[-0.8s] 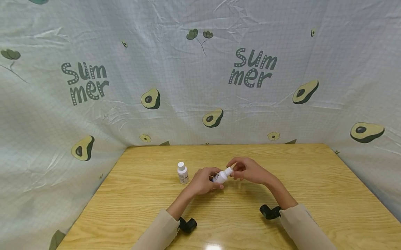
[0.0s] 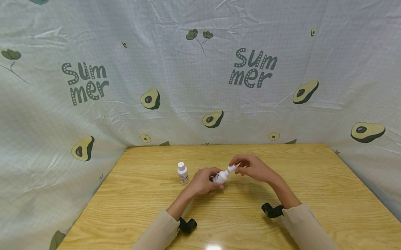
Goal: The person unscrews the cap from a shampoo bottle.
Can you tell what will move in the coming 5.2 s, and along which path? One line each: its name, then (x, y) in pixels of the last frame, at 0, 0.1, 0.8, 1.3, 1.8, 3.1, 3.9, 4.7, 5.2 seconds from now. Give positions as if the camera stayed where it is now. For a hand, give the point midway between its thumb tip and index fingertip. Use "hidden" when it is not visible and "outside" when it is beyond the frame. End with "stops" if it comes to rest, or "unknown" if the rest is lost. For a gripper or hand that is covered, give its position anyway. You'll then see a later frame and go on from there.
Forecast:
small white shampoo bottle: (221, 178) (220, 178) (220, 173) (221, 162) (224, 157) (228, 154) stops
white bottle cap: (232, 168) (233, 167) (243, 160) (244, 160) (246, 160) (247, 160) (247, 159) (248, 154) (246, 154)
left hand: (222, 181) (222, 181) (221, 174) (221, 162) (223, 155) (227, 152) (225, 153) (217, 153) (205, 161)
right hand: (229, 169) (230, 167) (240, 160) (242, 160) (244, 159) (245, 159) (244, 159) (244, 152) (243, 153)

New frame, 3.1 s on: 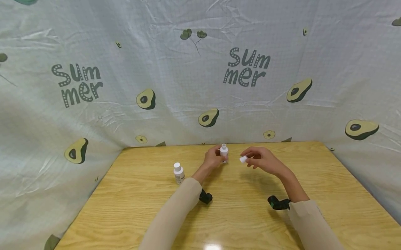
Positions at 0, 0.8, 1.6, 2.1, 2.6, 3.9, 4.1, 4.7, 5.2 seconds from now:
left hand: (223, 152) (222, 153) (213, 153) (201, 160) (175, 155) (179, 175) stops

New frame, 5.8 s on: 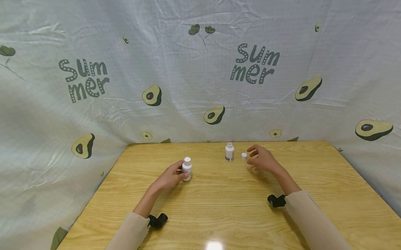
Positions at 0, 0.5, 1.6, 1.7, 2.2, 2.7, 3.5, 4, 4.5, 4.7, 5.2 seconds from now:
small white shampoo bottle: (187, 170) (199, 170) (222, 173) (223, 174) (222, 178) stops
white bottle cap: (187, 160) (202, 160) (227, 164) (229, 165) (229, 170) stops
left hand: (186, 168) (199, 169) (223, 173) (223, 174) (223, 179) (223, 181) stops
right hand: (244, 156) (240, 158) (230, 165) (229, 166) (225, 170) stops

